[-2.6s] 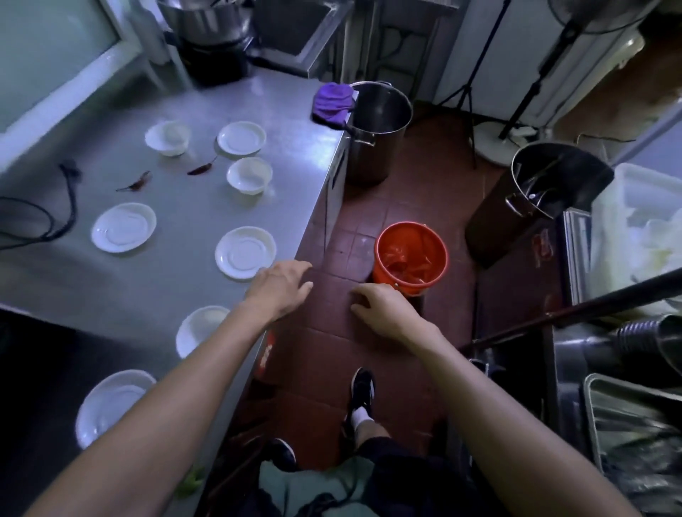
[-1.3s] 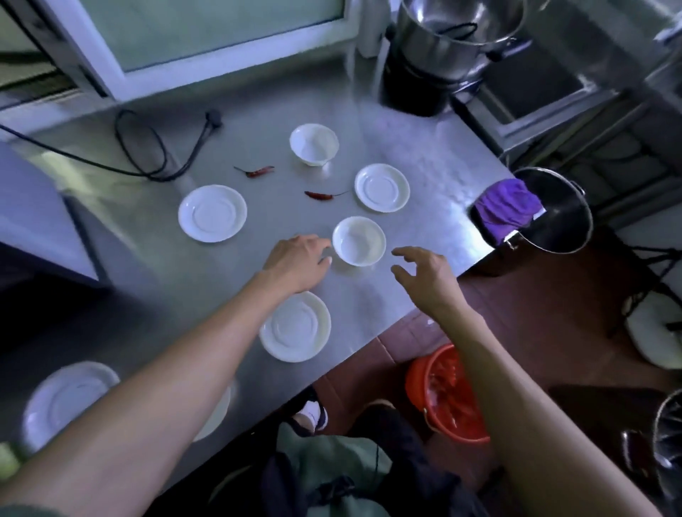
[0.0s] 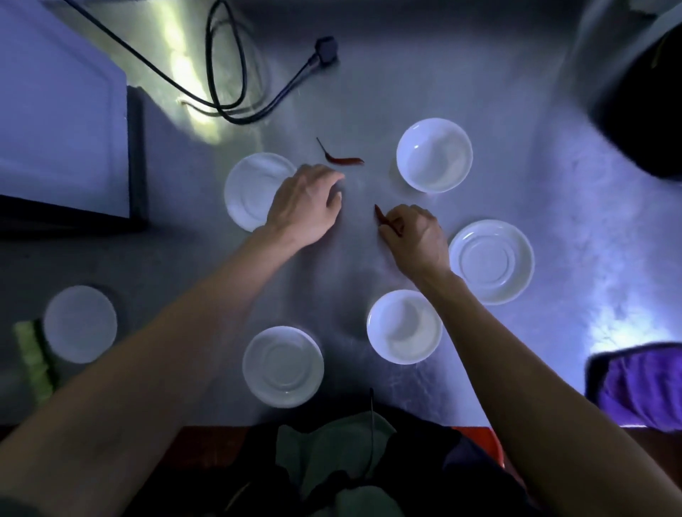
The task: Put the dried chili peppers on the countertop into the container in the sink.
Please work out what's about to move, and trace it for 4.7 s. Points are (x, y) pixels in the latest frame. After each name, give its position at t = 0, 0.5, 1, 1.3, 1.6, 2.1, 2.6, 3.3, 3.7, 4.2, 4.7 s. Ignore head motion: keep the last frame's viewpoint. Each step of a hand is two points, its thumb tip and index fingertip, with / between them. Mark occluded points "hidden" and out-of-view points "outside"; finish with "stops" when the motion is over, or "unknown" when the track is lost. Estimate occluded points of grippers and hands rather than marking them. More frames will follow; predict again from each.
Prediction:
dried red chili pepper: (343, 160) (348, 168) (339, 184) (311, 218) (271, 261) (105, 431) outside outside outside outside outside
dried red chili pepper: (383, 219) (373, 215) (378, 214) (360, 222) (312, 259) (130, 426) outside outside outside outside outside
left hand: (335, 192)/(337, 177) (343, 167)/(345, 164) (332, 183)/(331, 184) (299, 221)/(305, 219) (256, 273)/(264, 264) (85, 455)/(96, 440) outside outside outside outside outside
right hand: (385, 220)/(393, 230) (377, 220)/(385, 225) (387, 225)/(388, 224) (369, 236)/(371, 229) (323, 271)/(323, 262) (145, 435)/(143, 421) outside outside outside outside outside

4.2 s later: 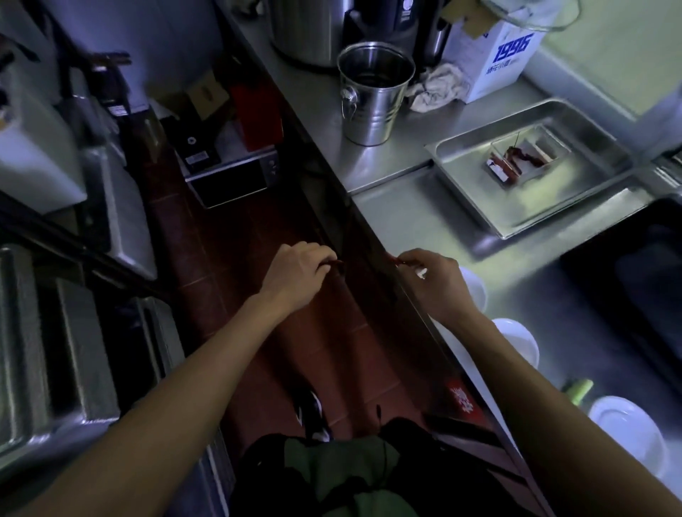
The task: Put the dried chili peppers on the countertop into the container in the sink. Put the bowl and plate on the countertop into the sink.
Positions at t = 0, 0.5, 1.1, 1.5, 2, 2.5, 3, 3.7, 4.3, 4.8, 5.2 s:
dried red chili pepper: (334, 262) (341, 232) (417, 180) (475, 169) (528, 148) (523, 154) hidden hidden hidden hidden hidden
dried red chili pepper: (396, 260) (401, 234) (480, 183) (518, 190) (527, 191) (535, 171) (529, 139) hidden hidden hidden hidden
left hand: (327, 265)/(334, 258) (338, 235)/(343, 230) (412, 180)/(419, 180) (471, 168)/(478, 170) (525, 146)/(533, 149) (517, 149)/(524, 151) (491, 137)/(498, 140) (498, 194)/(504, 196) (485, 264)/(496, 266) (481, 315)/(515, 320) (482, 360)/(539, 365)
right hand: (403, 268)/(399, 266) (408, 242)/(404, 240) (484, 190)/(481, 187) (518, 199)/(520, 195) (525, 198)/(530, 196) (536, 176)/(538, 177) (533, 143)/(534, 140) (531, 227)/(534, 223) (510, 298)/(517, 296) (495, 360)/(510, 360) (502, 414)/(510, 410)

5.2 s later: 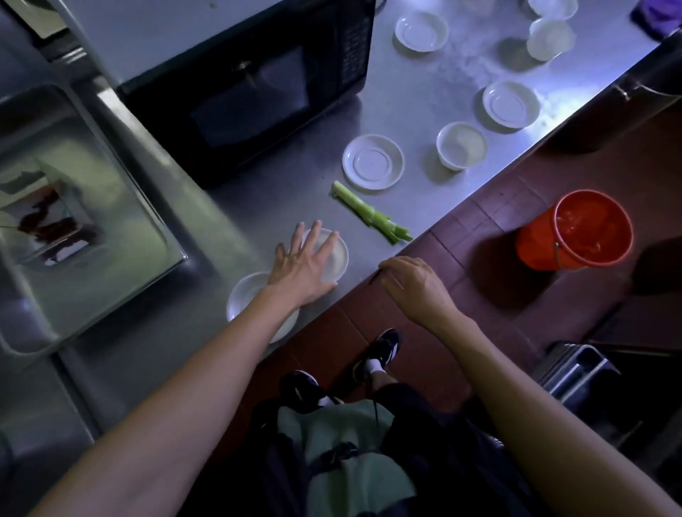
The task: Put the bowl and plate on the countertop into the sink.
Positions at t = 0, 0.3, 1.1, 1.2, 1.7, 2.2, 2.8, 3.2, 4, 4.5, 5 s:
small white bowl: (330, 258) (332, 253) (409, 181) (413, 175) (417, 156) (404, 182) (329, 295) (261, 425) (114, 446) (53, 320) (77, 268)
small white bowl: (461, 146) (461, 146) (461, 146) (461, 146) (452, 149) (439, 155) (355, 212) (283, 324) (122, 330) (121, 246) (127, 238)
left hand: (335, 285)/(331, 233) (347, 275)/(340, 228) (424, 201)/(420, 153) (426, 194)/(422, 147) (434, 171)/(423, 129) (432, 192)/(400, 154) (364, 292)/(309, 273) (299, 414)/(232, 415) (149, 434)/(80, 436) (86, 321)/(24, 298) (104, 276)/(62, 242)
right hand: (388, 279)/(381, 267) (407, 267)/(399, 255) (465, 196)/(462, 179) (467, 188)/(464, 169) (456, 168)/(457, 130) (449, 176)/(429, 133) (376, 244)/(336, 199) (306, 364)/(253, 325) (136, 368)/(88, 332) (119, 283)/(89, 237) (112, 272)/(98, 221)

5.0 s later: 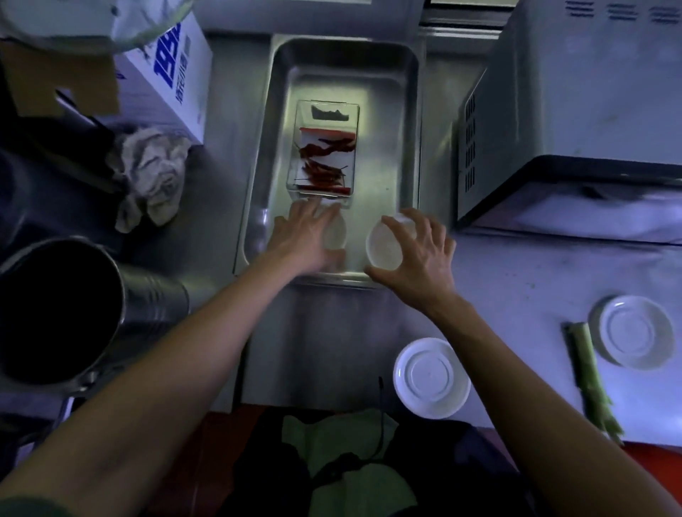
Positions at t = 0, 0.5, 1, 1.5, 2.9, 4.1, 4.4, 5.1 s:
small white bowl: (326, 227) (329, 188) (325, 161) (313, 168) hidden hidden hidden hidden
small white bowl: (389, 243) (382, 214) (372, 198) (364, 197) (307, 168) stops
clear plastic container of chilies: (325, 150) (327, 117) (325, 87) (317, 93) stops
left hand: (343, 254)/(336, 202) (344, 214)/(339, 162) (334, 188)/(331, 139) (322, 186)/(315, 153) (283, 162)/(287, 141) (288, 185)/(290, 158) (315, 236)/(316, 205) (385, 348)/(390, 314)
right hand: (366, 270)/(387, 219) (357, 238)/(384, 192) (348, 220)/(374, 177) (341, 218)/(363, 175) (306, 177)/(317, 148) (335, 179)/(345, 148) (368, 225)/(376, 192) (463, 370)/(476, 333)

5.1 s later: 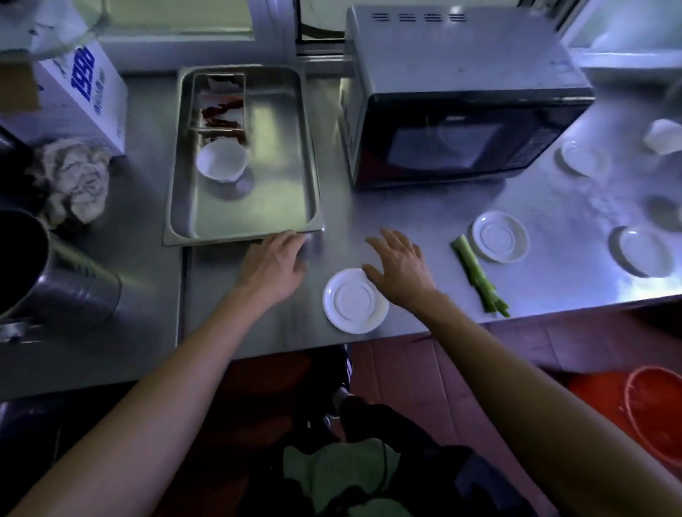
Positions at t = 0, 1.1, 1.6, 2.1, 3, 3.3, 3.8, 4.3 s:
left hand: (301, 263)/(301, 239) (631, 313)/(632, 287) outside outside outside/(678, 195) outside/(674, 182) outside/(674, 157) outside/(680, 123)
right hand: (365, 266)/(370, 238) outside outside outside outside outside outside outside

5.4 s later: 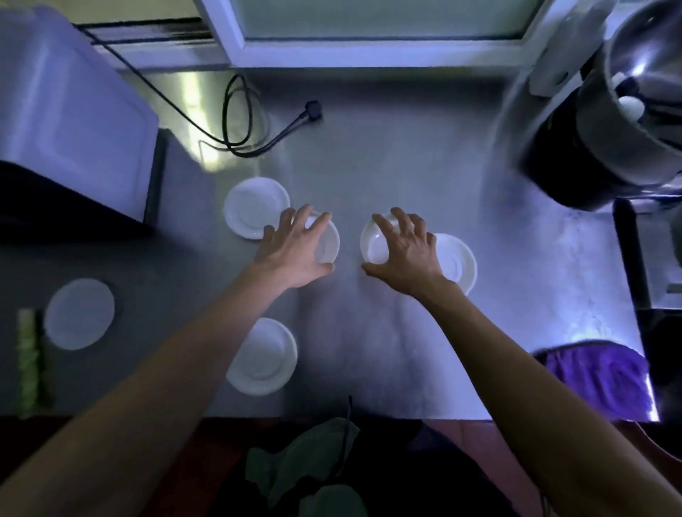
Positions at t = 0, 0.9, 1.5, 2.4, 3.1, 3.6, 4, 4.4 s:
small white bowl: (380, 241) (93, 440) outside outside outside outside outside outside
small white bowl: (319, 239) (21, 470) outside outside outside outside outside outside
left hand: (332, 267)/(326, 213) (42, 506)/outside outside outside outside outside outside outside
right hand: (365, 266)/(379, 214) (92, 480)/(65, 416) outside outside outside outside outside outside

